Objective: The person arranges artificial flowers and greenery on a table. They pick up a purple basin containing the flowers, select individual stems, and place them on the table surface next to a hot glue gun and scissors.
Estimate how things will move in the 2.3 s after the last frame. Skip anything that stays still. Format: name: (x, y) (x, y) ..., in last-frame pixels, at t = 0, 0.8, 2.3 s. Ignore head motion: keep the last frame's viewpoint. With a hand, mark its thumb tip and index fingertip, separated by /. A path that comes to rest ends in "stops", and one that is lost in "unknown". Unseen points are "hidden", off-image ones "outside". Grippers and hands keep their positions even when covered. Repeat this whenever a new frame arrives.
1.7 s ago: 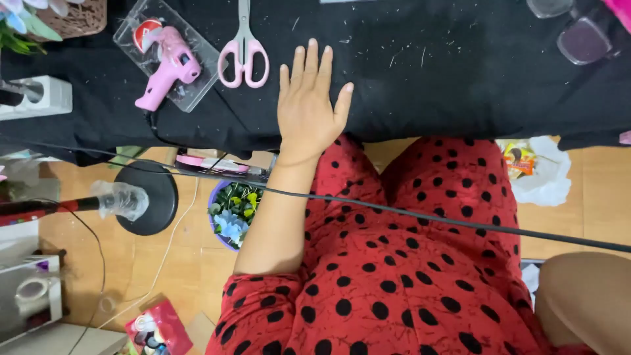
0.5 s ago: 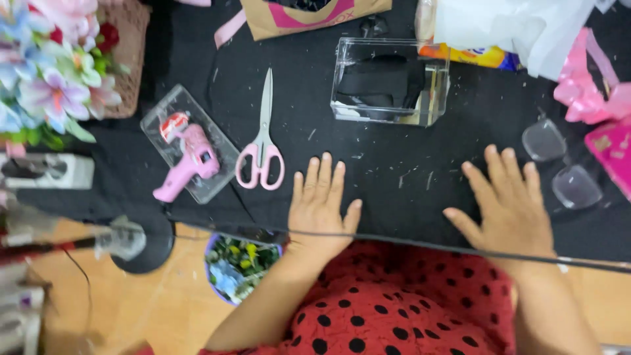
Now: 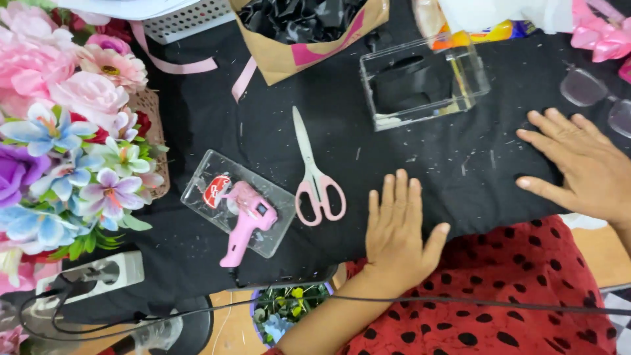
right hand: (523, 182)/(522, 130) (526, 184)/(541, 123) (525, 181)/(525, 133)

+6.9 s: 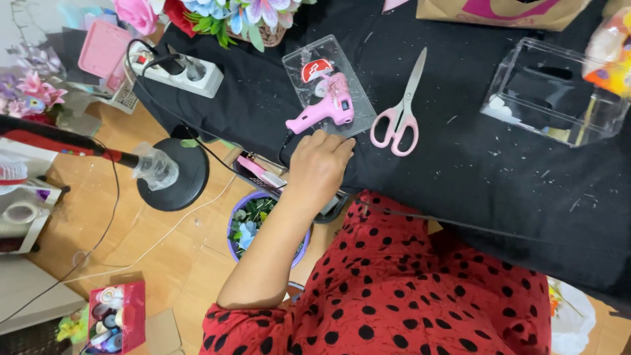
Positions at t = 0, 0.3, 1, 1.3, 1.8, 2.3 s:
pink hot glue gun: (328, 105) (328, 105) (333, 105) (324, 100) (309, 94) (329, 95)
clear plastic lid with red sticker: (329, 89) (329, 89) (335, 90) (329, 86) (317, 82) (341, 79)
clear plastic box with black fabric: (555, 94) (555, 94) (561, 87) (569, 90) (575, 102) (583, 104)
left hand: (351, 150)/(352, 143) (334, 144)/(346, 140) (332, 141)/(337, 141) (315, 138)/(322, 140) (290, 132)/(300, 134) (306, 131)/(317, 134)

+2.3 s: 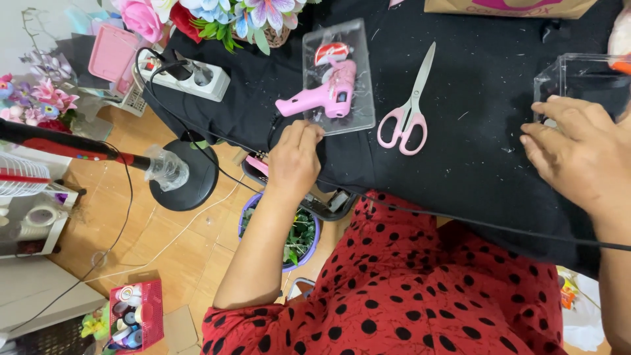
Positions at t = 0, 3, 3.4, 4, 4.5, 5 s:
pink hot glue gun: (326, 96) (266, 111) stops
clear plastic lid with red sticker: (338, 78) (279, 103) stops
clear plastic box with black fabric: (592, 97) (577, 96) stops
left hand: (304, 133)/(316, 135) (373, 263)/(336, 192) (272, 254)/(237, 239) (312, 277)/(289, 261) (306, 283)/(284, 270) (303, 267)/(284, 257)
right hand: (524, 129)/(527, 129) (601, 217)/(593, 231) (422, 268)/(449, 220) (362, 284)/(354, 233) (361, 288)/(340, 242) (330, 259)/(308, 221)

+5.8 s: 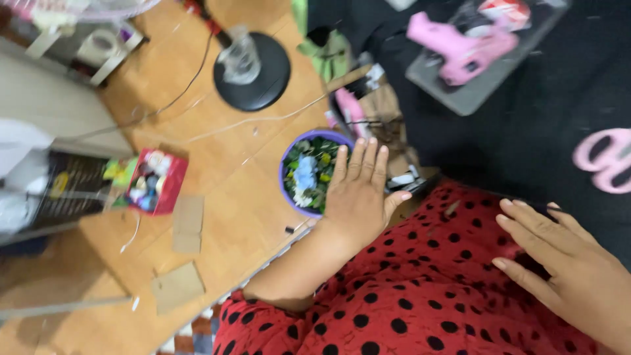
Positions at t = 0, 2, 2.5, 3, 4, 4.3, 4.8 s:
left hand: (408, 193)/(384, 148) (598, 165)/(629, 102) (628, 155)/outside outside (619, 106)/outside (617, 118)/outside (620, 123)/outside

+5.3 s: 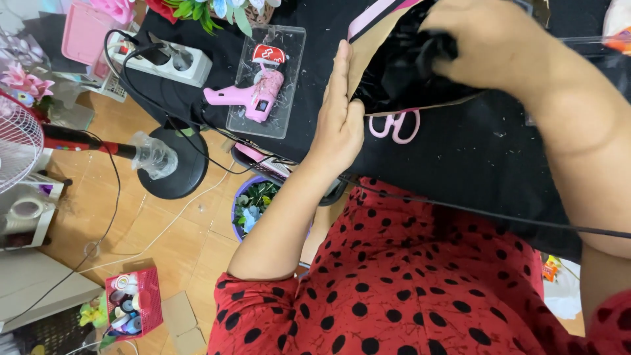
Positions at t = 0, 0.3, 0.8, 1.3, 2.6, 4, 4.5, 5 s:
brown paper bag of black petals: (429, 54) (429, 58) (440, 57) (417, 59) (468, 71) (450, 40) (435, 45) (450, 82)
left hand: (351, 102)/(343, 45) (360, 111)/(354, 56) (356, 100)/(342, 45) (321, 91)/(306, 46) (378, 100)/(365, 43) (367, 41)/outside (381, 33)/(386, 22) (426, 83)/(421, 41)
right hand: (437, 54)/(404, 30) (445, 46)/(440, 37) unknown

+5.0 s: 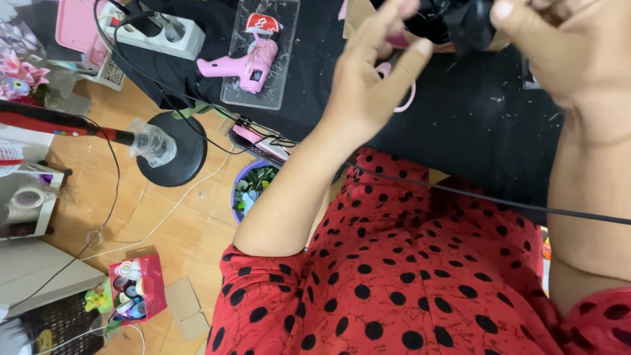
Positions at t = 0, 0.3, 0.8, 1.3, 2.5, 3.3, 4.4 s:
black satin petal: hidden (489, 86) (509, 117) (523, 148) (532, 160) hidden hidden
left hand: (421, 45)/outside (470, 99)/(475, 79) (491, 147)/(496, 120) (506, 169)/(510, 160) (518, 172)/(519, 167) (456, 109)/(407, 21) (403, 120)/(378, 57)

